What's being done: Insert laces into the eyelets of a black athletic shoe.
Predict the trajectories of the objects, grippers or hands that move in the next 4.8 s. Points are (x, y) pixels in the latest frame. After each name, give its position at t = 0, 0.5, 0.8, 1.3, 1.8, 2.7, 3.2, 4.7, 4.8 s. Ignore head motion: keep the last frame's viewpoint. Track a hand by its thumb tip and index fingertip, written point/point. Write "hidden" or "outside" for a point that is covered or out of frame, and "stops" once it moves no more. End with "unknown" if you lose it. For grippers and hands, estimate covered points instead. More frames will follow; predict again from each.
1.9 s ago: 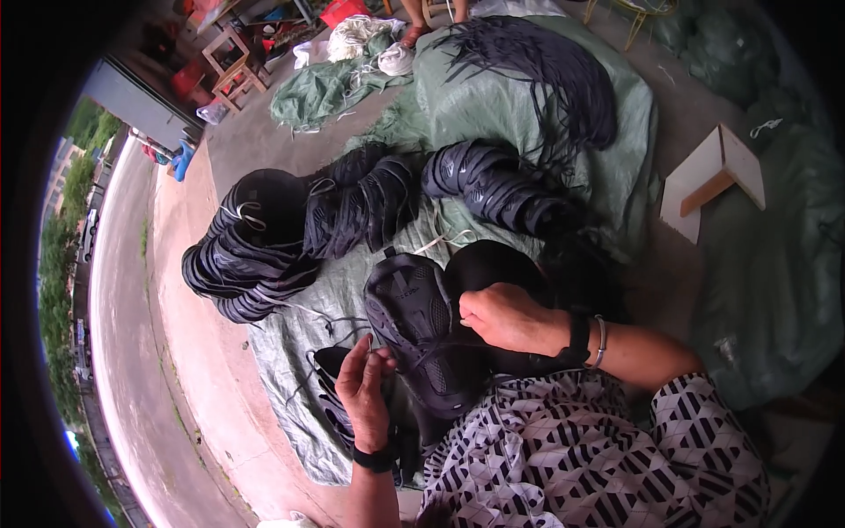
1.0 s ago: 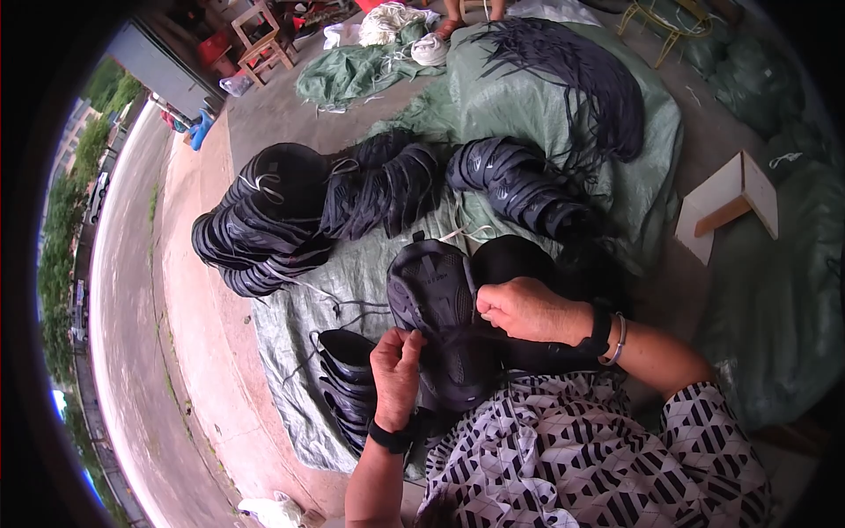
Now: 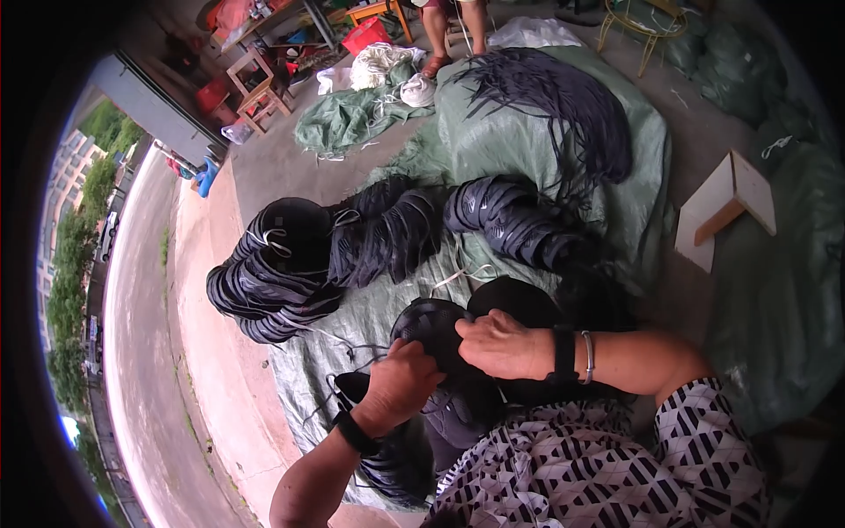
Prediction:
dark flat shoelace: (449, 376) (428, 348) (415, 354) (435, 359) (443, 377) (447, 377) (444, 369) (445, 374) (445, 376)
left hand: (438, 375)/(427, 375) (397, 341)/(405, 349) (408, 335)/(418, 333) (327, 343)/(348, 345) (372, 400)/(393, 408) (401, 371)/(401, 366) (419, 386)/(416, 388) (354, 367)/(358, 367) (340, 366)/(344, 366)
right hand: (485, 359)/(486, 356) (428, 310)/(428, 317) (410, 341)/(422, 362) (598, 194)/(582, 215) (583, 263)/(574, 275) (511, 375)/(506, 374) (476, 342)/(479, 339) (501, 371)/(497, 365) (507, 368)/(503, 363)

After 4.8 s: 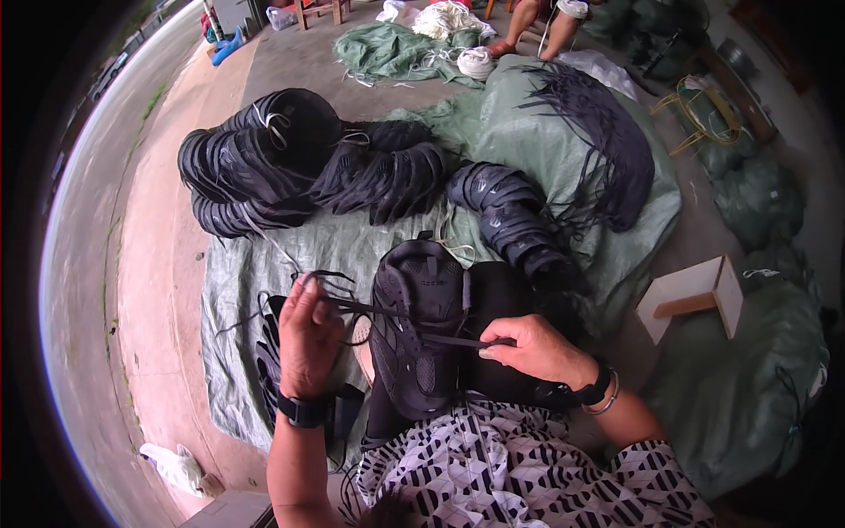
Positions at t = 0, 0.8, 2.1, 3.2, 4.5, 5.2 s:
dark flat shoelace: (425, 337) (416, 327) (423, 338) (425, 333) (432, 319) (436, 327)
left hand: (310, 281)/(314, 283) (259, 322)/(273, 336) (387, 336)/(388, 343) (394, 321)/(391, 312) (415, 275)/(415, 275) (400, 307)/(400, 306)
right hand: (487, 353)/(484, 346) (517, 314)/(515, 322) (466, 324)/(472, 321) (469, 324)/(472, 314) (451, 305)/(456, 301) (473, 292)/(460, 293)

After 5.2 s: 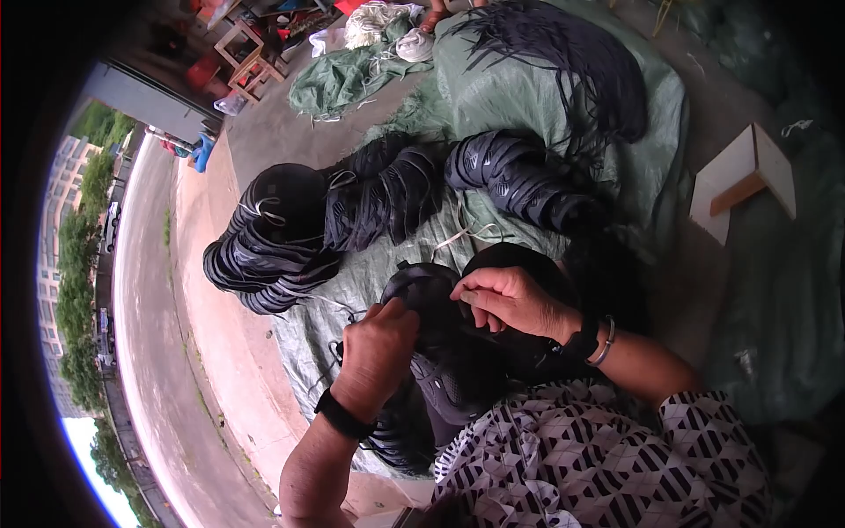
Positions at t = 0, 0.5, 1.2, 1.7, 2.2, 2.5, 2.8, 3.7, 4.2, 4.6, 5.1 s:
dark flat shoelace: (445, 341) (446, 341) (465, 326) (460, 325) (440, 340) (441, 338) (442, 338) (446, 336) (440, 336) stops
left hand: (410, 333)/(407, 334) (416, 333)/(418, 327) (430, 330)/(429, 323) (458, 340)/(459, 333) (413, 323)/(408, 319) (419, 331)/(411, 328) (421, 331)/(416, 330) (427, 333)/(419, 330) (419, 331)/(410, 329) (427, 323)/(417, 324) (414, 327)/(407, 325)
right hand: (465, 296)/(456, 300) (467, 294)/(457, 300) (481, 271)/(476, 270) (446, 294)/(450, 290) (452, 318)/(455, 308) (458, 313)/(455, 309) (458, 313)/(456, 307) (439, 315)/(446, 322) (439, 320)/(444, 327) (445, 333)/(445, 335) (444, 328)/(444, 323)

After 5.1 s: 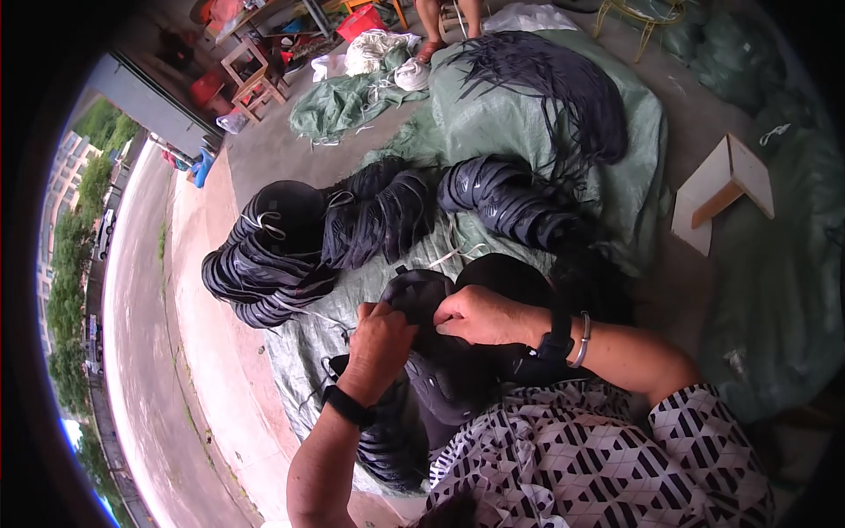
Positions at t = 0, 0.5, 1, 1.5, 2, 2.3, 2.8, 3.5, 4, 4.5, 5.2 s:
black athletic shoe upper: (437, 347) (438, 346) (438, 345) (440, 347) (452, 340) (460, 333) (456, 338) (451, 341) (445, 341) stops
dark flat shoelace: (433, 341) (435, 341) (435, 350) (435, 354) (440, 344) (450, 334) (434, 331) stops
left hand: (410, 332)/(404, 330) (413, 335)/(411, 331) (422, 341)/(410, 322) (379, 352)/(391, 369) (367, 327)/(392, 339) (377, 324)/(402, 330) (275, 387)/(283, 375) (416, 364)/(411, 348) (409, 343)/(402, 361) (419, 357)/(411, 345) (412, 349)/(402, 353)
right hand: (439, 330)/(439, 328) (436, 323)/(435, 330) (447, 348)/(468, 332) (489, 343)/(492, 334) (464, 326)/(466, 327) (512, 337)/(522, 329) (644, 161)/(651, 192) (487, 315)/(481, 301) (490, 279)/(489, 276) (535, 254)/(525, 252) (490, 352)/(485, 339)

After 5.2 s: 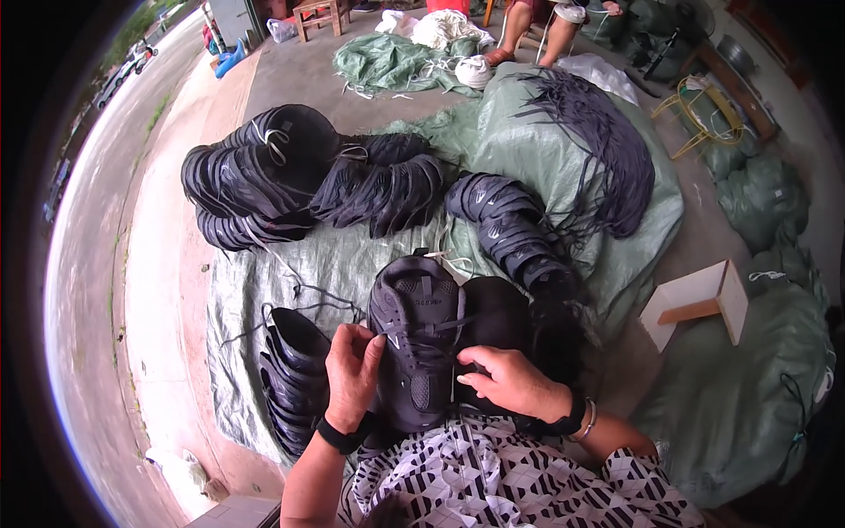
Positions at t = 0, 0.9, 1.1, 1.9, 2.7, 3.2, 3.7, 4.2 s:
dark flat shoelace: (420, 335) (396, 333) (404, 336) (423, 345) (417, 341) (418, 339) (418, 337) (413, 345)
left hand: (384, 342)/(369, 342) (236, 314)/(243, 310) (258, 327)/(267, 324) (376, 348)/(376, 349) (359, 328)/(370, 328) (382, 332)/(385, 353) (389, 338)/(386, 348) (378, 336)/(386, 319)
right hand: (465, 374)/(463, 359) (468, 337)/(473, 322) (508, 344)/(512, 345) (465, 335)/(468, 331) (468, 340)/(459, 337) (466, 340)/(459, 339) (466, 338)/(459, 337) (462, 336)/(461, 331)

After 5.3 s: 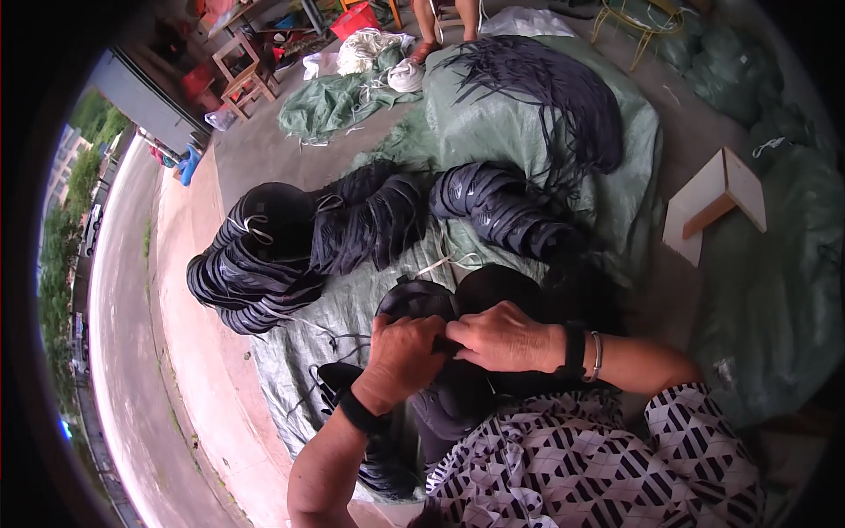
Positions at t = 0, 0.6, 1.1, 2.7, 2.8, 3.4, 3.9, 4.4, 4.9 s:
dark flat shoelace: (442, 346) (458, 344) (605, 261) (442, 374) (441, 376) (524, 227) (591, 239) (555, 256) (493, 313)
left hand: (443, 351)/(444, 336) (450, 363)/(444, 358) (460, 335)/(443, 332) (425, 362)/(415, 351) (422, 364)/(413, 353) (402, 370)/(397, 364) (476, 345)/(483, 317) (389, 311)/(397, 323) (280, 346)/(291, 343)
right hand: (462, 352)/(466, 337) (463, 331)/(477, 329) unknown

